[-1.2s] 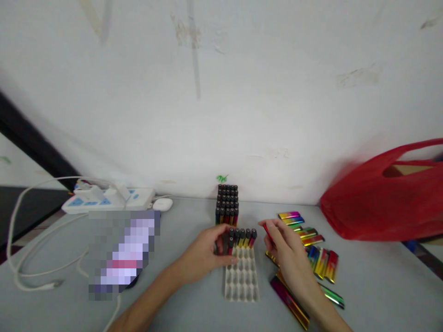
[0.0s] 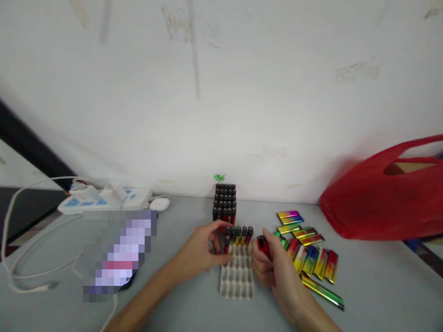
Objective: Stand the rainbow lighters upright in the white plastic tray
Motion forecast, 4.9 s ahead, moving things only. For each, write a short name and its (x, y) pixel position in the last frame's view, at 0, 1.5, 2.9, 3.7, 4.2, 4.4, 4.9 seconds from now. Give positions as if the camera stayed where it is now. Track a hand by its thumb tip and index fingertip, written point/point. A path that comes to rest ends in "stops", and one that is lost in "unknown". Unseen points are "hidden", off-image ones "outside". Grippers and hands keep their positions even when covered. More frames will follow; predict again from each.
red and gold lighter: (264, 246) (264, 246) (263, 247) (239, 250) (237, 248) (236, 247) (233, 246)
left hand: (234, 261)/(233, 233) (235, 262)/(233, 235) (235, 261)/(232, 237) (236, 262)/(234, 240) (235, 261)/(233, 241) (237, 260)/(233, 241) (236, 262)/(229, 243)
right hand: (258, 228)/(265, 262) (261, 233)/(264, 261) (265, 240)/(249, 252) (237, 252)/(232, 242) (237, 253)/(229, 239) (238, 252)/(230, 235) (264, 231)/(263, 220)

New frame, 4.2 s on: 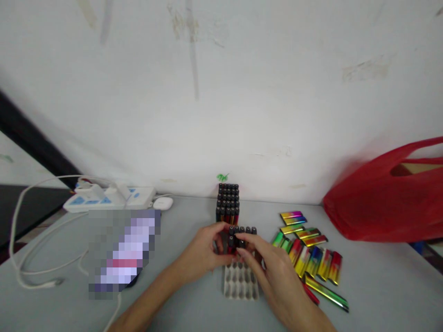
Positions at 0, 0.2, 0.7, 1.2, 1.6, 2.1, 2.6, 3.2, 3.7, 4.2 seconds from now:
blue and gold lighter: (296, 220) (296, 220) (296, 220) (296, 220) (287, 222) (278, 223) (269, 224) (264, 231) (269, 226) (277, 230)
right hand: (241, 252)/(233, 238) (242, 251)/(234, 235) (268, 230)/(267, 220) (270, 231)/(282, 216) (266, 232)/(278, 215) (269, 229)/(274, 216) (263, 230)/(260, 228) (263, 236)/(258, 219) (261, 223)/(262, 221) (279, 213)/(272, 231)

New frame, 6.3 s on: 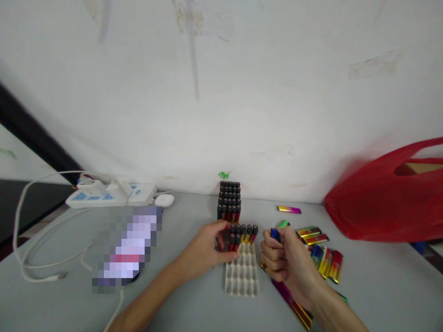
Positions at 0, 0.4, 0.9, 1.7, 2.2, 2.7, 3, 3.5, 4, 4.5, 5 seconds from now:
blue and gold lighter: (276, 237) (272, 239) (273, 236) (263, 237) (257, 237) (247, 242) stops

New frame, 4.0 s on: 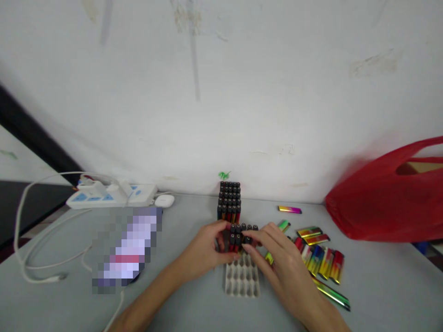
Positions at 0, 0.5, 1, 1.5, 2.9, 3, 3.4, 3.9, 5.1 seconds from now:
purple and gold lighter: (290, 209) (290, 209) (290, 209) (290, 209) (270, 226) (270, 226) (277, 217) (281, 224) (279, 234)
right hand: (248, 247)/(241, 237) (247, 248)/(241, 237) (247, 248)/(239, 237) (269, 227)/(265, 221) (267, 227)/(267, 228) (267, 227)/(267, 229) (271, 216)/(275, 221) (278, 215)/(275, 232) (274, 220)/(281, 248)

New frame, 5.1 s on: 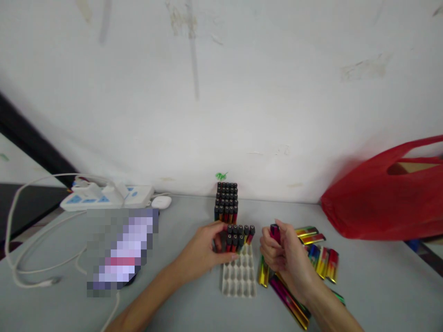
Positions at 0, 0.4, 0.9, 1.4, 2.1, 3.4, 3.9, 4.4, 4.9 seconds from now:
purple and gold lighter: (276, 234) (273, 237) (277, 233) (265, 228) (248, 246) stops
green and gold lighter: hidden hidden hidden hidden hidden (275, 237) (271, 232) (282, 221) (276, 225)
right hand: (270, 220)/(277, 247) (267, 222)/(275, 249) (271, 217)/(276, 245) (265, 223)/(258, 226) (245, 249)/(242, 243) (280, 239)/(274, 233) (272, 235)/(272, 236) (277, 213)/(280, 224) (273, 218)/(270, 230)

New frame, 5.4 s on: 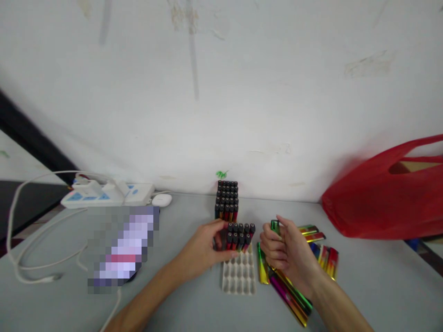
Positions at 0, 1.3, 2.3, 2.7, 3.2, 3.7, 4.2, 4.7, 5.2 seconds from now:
green and gold lighter: (275, 230) (268, 237) (268, 233) (258, 238) (254, 243) stops
left hand: (240, 256)/(234, 239) (239, 256)/(232, 241) (239, 256)/(234, 240) (239, 256)/(232, 242) (240, 256)/(232, 242) (239, 256)/(232, 242) (239, 256)/(232, 240) (238, 276)/(236, 231) (236, 274)/(236, 229)
right hand: (270, 216)/(278, 240) (261, 225)/(270, 247) (265, 217)/(264, 232) (253, 232)/(257, 237) (251, 243)/(252, 242) (257, 230)/(253, 227) (259, 227)/(251, 228) (259, 249)/(274, 250) (259, 241)/(264, 249)

